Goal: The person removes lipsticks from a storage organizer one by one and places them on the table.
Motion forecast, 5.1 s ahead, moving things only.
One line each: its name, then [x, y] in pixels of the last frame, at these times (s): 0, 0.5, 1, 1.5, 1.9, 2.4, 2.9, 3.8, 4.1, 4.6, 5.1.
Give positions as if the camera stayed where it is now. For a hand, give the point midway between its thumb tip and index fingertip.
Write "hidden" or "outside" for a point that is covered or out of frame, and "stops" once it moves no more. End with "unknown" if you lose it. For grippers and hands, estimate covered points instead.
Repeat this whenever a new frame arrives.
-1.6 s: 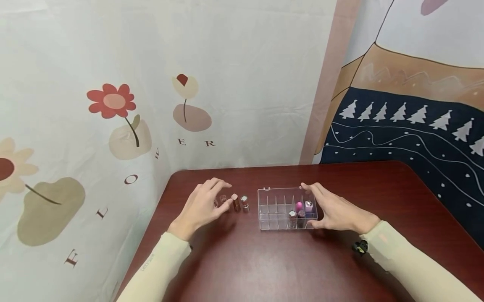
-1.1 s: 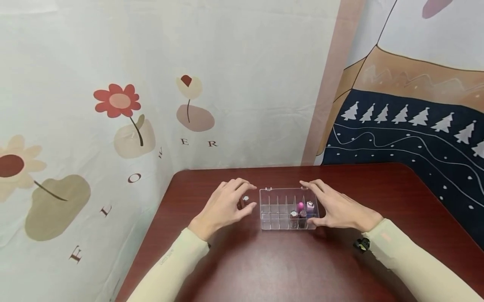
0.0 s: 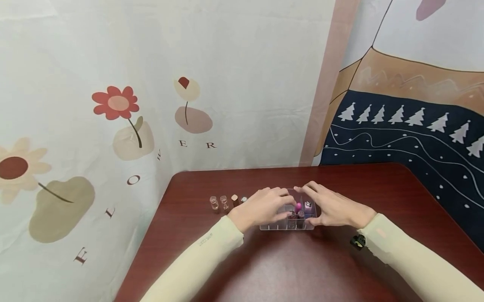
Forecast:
clear lipstick with silver top: [292, 217] [292, 217] [292, 216] [292, 215] [291, 214] [291, 213] [290, 211] [281, 209] [276, 208] [267, 205] [251, 204]
left hand: [287, 211] [286, 215] [288, 216] [287, 215] [286, 214] [285, 212] [285, 211] [276, 206] [271, 204] [261, 200] [242, 198]

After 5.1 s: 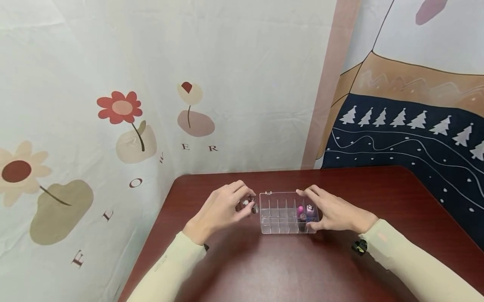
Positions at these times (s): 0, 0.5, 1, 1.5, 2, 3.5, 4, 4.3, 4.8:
clear lipstick with silver top: [253, 206] [231, 211] [220, 217] [214, 219] stops
left hand: [244, 201] [224, 207] [210, 213] [204, 216] [209, 210] [298, 208] stops

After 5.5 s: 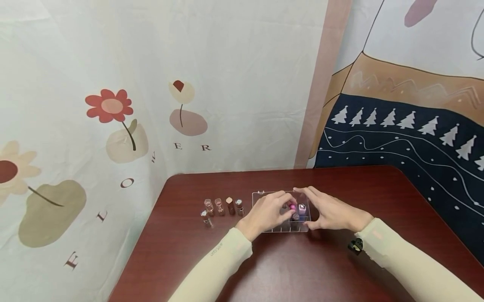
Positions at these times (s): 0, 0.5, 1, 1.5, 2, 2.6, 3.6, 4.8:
bright pink lipstick: [293, 208] [292, 207] [291, 206] [290, 206] [289, 205] [280, 204] [261, 205] [240, 208]
left hand: [289, 209] [288, 208] [287, 206] [286, 206] [283, 203] [273, 201] [255, 202] [233, 206]

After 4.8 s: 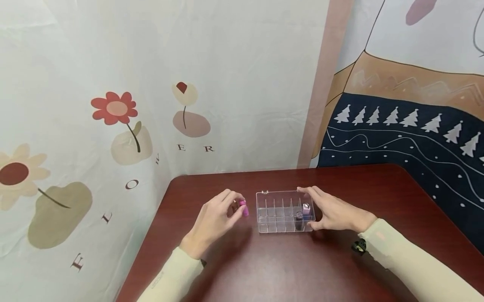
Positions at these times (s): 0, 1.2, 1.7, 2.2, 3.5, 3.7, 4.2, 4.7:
bright pink lipstick: [244, 208] [226, 216] [224, 217] [222, 217] hidden hidden [222, 218] [222, 218]
left hand: [237, 206] [218, 212] [215, 213] [214, 214] [236, 206] [251, 205] [280, 210] [295, 213]

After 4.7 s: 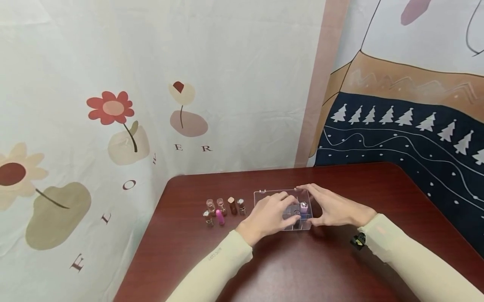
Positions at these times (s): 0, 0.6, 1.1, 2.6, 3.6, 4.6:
black lipstick: [296, 221] [296, 219] [296, 218] [288, 208] [261, 205] [243, 207]
left hand: [292, 211] [294, 214] [293, 215] [283, 203] [252, 197] [235, 202]

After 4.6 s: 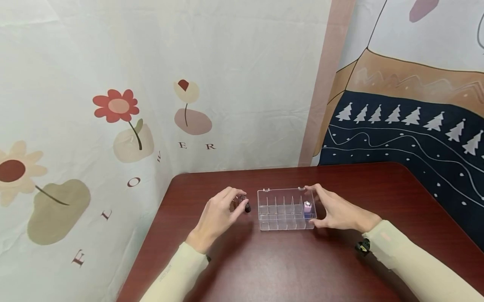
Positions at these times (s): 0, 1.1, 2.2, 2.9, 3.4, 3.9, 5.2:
black lipstick: [247, 206] [239, 211] [237, 215] [237, 215] hidden hidden [237, 214]
left hand: [239, 200] [231, 205] [230, 209] [230, 207] [246, 203] [275, 202] [302, 204]

